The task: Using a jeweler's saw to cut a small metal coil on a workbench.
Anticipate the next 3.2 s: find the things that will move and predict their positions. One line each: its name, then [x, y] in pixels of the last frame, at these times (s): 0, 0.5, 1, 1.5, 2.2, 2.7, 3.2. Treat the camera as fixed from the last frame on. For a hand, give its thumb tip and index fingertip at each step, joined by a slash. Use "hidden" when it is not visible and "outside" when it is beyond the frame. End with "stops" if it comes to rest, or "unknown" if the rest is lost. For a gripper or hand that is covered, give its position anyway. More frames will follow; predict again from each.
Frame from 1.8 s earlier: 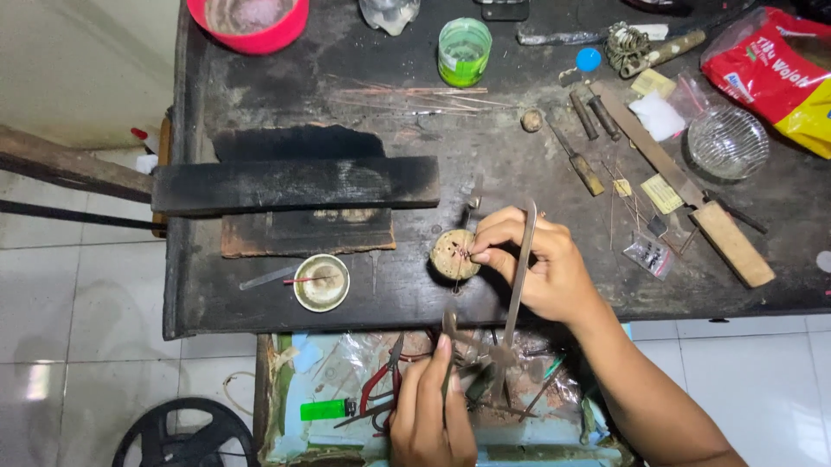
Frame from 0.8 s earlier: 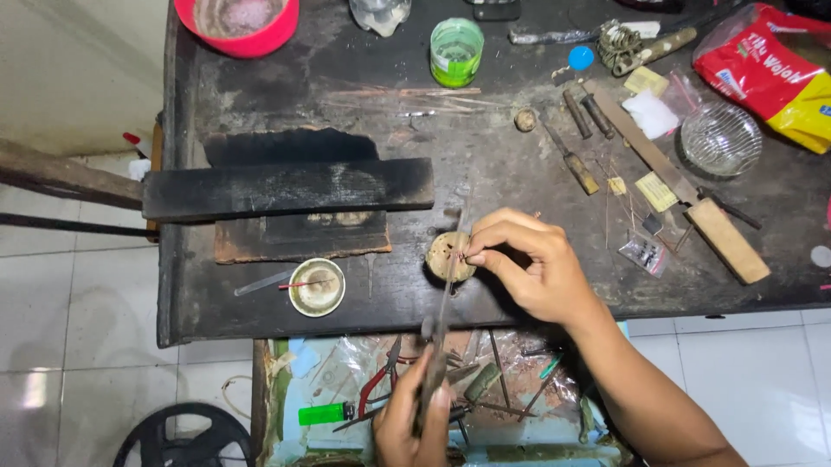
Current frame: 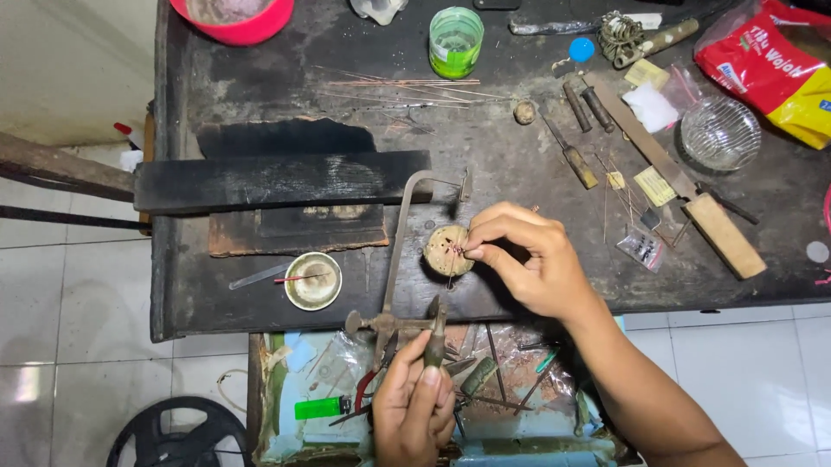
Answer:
jeweler's saw: [405, 320] [403, 331] [402, 324] [402, 334] stops
left hand: [435, 372]/[434, 328] [433, 384]/[433, 343] [431, 375]/[436, 335] [431, 383]/[434, 348] stops

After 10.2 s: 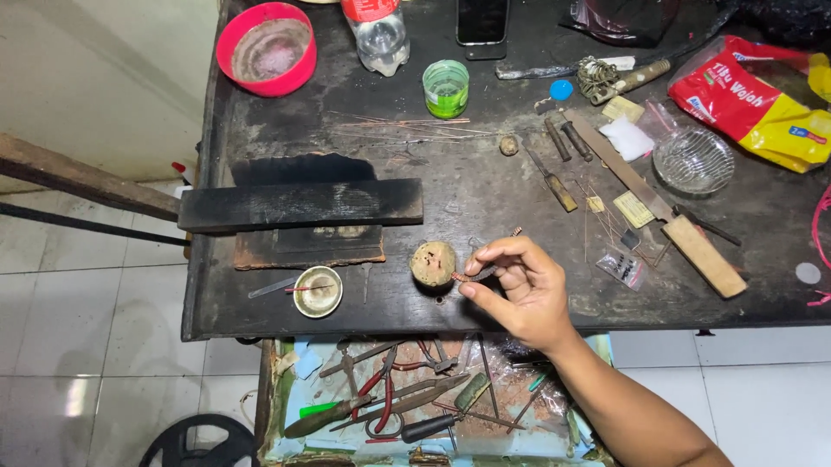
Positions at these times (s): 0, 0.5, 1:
small copper coil on a thin rod: [461, 276] [470, 269] [482, 251]
right hand: [466, 288]/[484, 258] [466, 280]/[475, 242] [481, 254]/[495, 230]

